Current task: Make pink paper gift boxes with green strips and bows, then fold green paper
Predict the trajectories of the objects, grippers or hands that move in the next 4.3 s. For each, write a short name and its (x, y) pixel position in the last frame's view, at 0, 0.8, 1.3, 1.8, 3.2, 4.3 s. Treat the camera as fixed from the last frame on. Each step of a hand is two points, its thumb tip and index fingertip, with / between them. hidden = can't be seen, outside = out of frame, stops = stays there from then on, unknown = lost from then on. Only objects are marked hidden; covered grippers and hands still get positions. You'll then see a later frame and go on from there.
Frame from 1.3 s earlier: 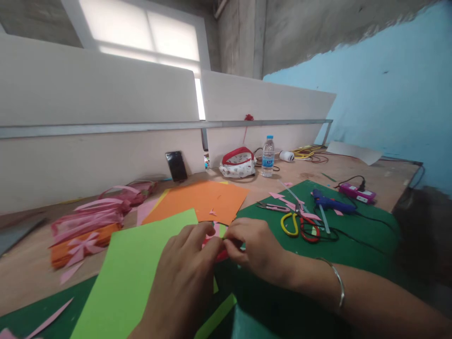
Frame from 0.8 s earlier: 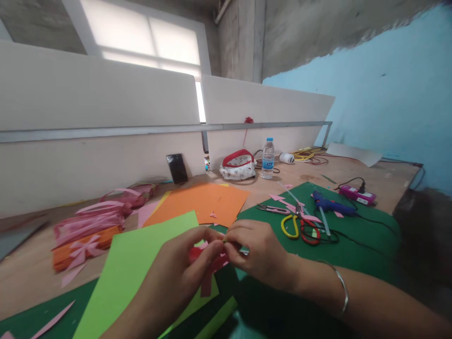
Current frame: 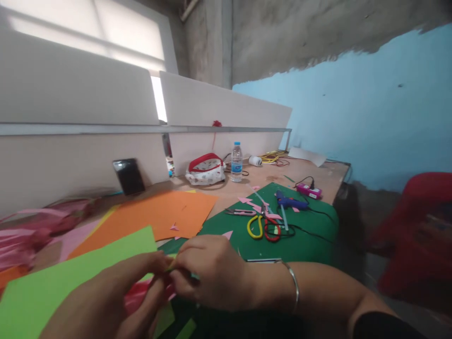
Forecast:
pink paper gift box with green strip: (148, 295) outside outside outside outside outside
blue hot glue gun: (291, 202) (266, 222) (241, 241) (202, 316) (283, 199) (289, 200)

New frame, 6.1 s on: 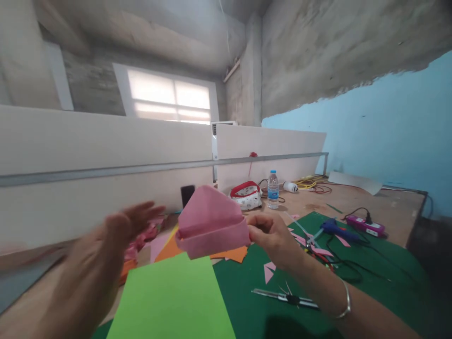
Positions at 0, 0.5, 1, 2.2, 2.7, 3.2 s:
pink paper gift box with green strip: (212, 226) (206, 236) (210, 239) (217, 252) (217, 238) (217, 248)
right hand: (244, 233)/(246, 240) (234, 243)/(234, 254) (230, 251)/(238, 251) (232, 262)/(225, 255) (240, 234)/(248, 211) (227, 261)/(225, 249)

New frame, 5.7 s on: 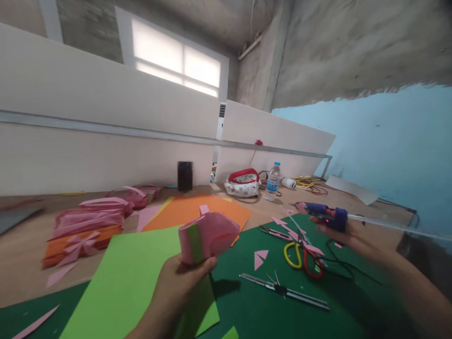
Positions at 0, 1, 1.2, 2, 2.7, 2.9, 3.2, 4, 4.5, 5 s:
pink paper gift box with green strip: (207, 237) (219, 243) (220, 244) (213, 239) (220, 243) (223, 244) (223, 247) (218, 245) (225, 253) (221, 261)
blue hot glue gun: hidden (258, 272) (261, 271) (298, 249) (321, 235) stops
left hand: (216, 257)/(213, 259) (214, 258)/(220, 254) (214, 258)/(221, 260) (212, 257)/(211, 262) (222, 263)/(219, 270) (222, 267)/(221, 272) (225, 272)/(223, 277) (233, 269)/(229, 275) (225, 257)/(221, 263) (222, 269)/(217, 260)

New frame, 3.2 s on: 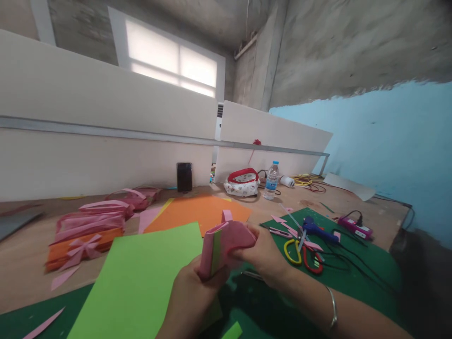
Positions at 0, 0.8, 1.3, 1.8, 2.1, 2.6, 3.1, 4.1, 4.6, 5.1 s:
pink paper gift box with green strip: (225, 245) (220, 244) (227, 251) (223, 259) (221, 264) (219, 262) (216, 258) (226, 262) (227, 265) (231, 260)
left hand: (228, 269)/(226, 274) (235, 266)/(232, 272) (227, 255)/(223, 261) (224, 266)/(219, 258) (224, 273)/(221, 262) (223, 272)/(222, 261) (225, 266)/(221, 259) (227, 275)/(227, 258) (229, 277)/(229, 263) (235, 268)/(227, 253)
right hand: (229, 257)/(228, 236) (232, 251)/(232, 234) (240, 254)/(228, 238) (224, 275)/(220, 245) (218, 284)/(215, 250) (226, 284)/(211, 251) (227, 273)/(214, 247) (227, 284)/(215, 252) (229, 272)/(215, 258) (233, 265)/(225, 240)

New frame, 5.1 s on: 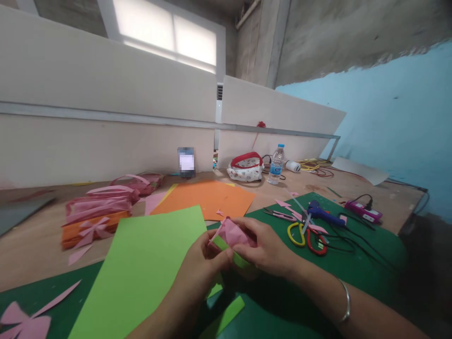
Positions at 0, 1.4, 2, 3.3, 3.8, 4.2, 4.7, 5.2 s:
pink paper gift box with green strip: (233, 242) (225, 232) (223, 235) (30, 295) (39, 281) (52, 290) (81, 284) (168, 259)
left hand: (237, 250)/(229, 235) (221, 234)/(218, 228) (220, 236)/(218, 235) (22, 304)/(31, 308) (11, 283)/(51, 273) (47, 288)/(70, 277) (73, 285)/(89, 272) (164, 256)/(166, 253)
right hand: (235, 246)/(227, 223) (242, 241)/(231, 221) (244, 232)/(243, 203) outside/(13, 286) (55, 242)/(79, 234) (73, 274)/(84, 274) (109, 271)/(119, 259) (191, 244)/(194, 242)

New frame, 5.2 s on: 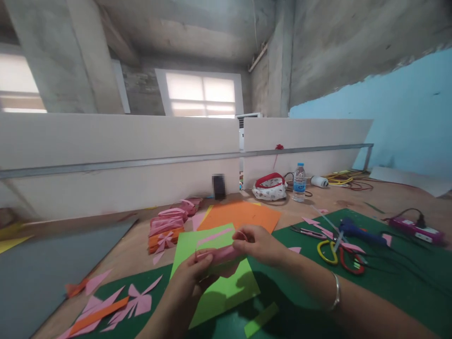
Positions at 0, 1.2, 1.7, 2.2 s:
pink paper gift box with green strip: (220, 257) (228, 268) (228, 257) (217, 268)
left hand: (218, 253)/(217, 253) (216, 267)/(216, 260) unknown
right hand: (233, 248)/(234, 247) (231, 246)/(233, 254) (229, 263)/(226, 241) (290, 230)/(288, 225)

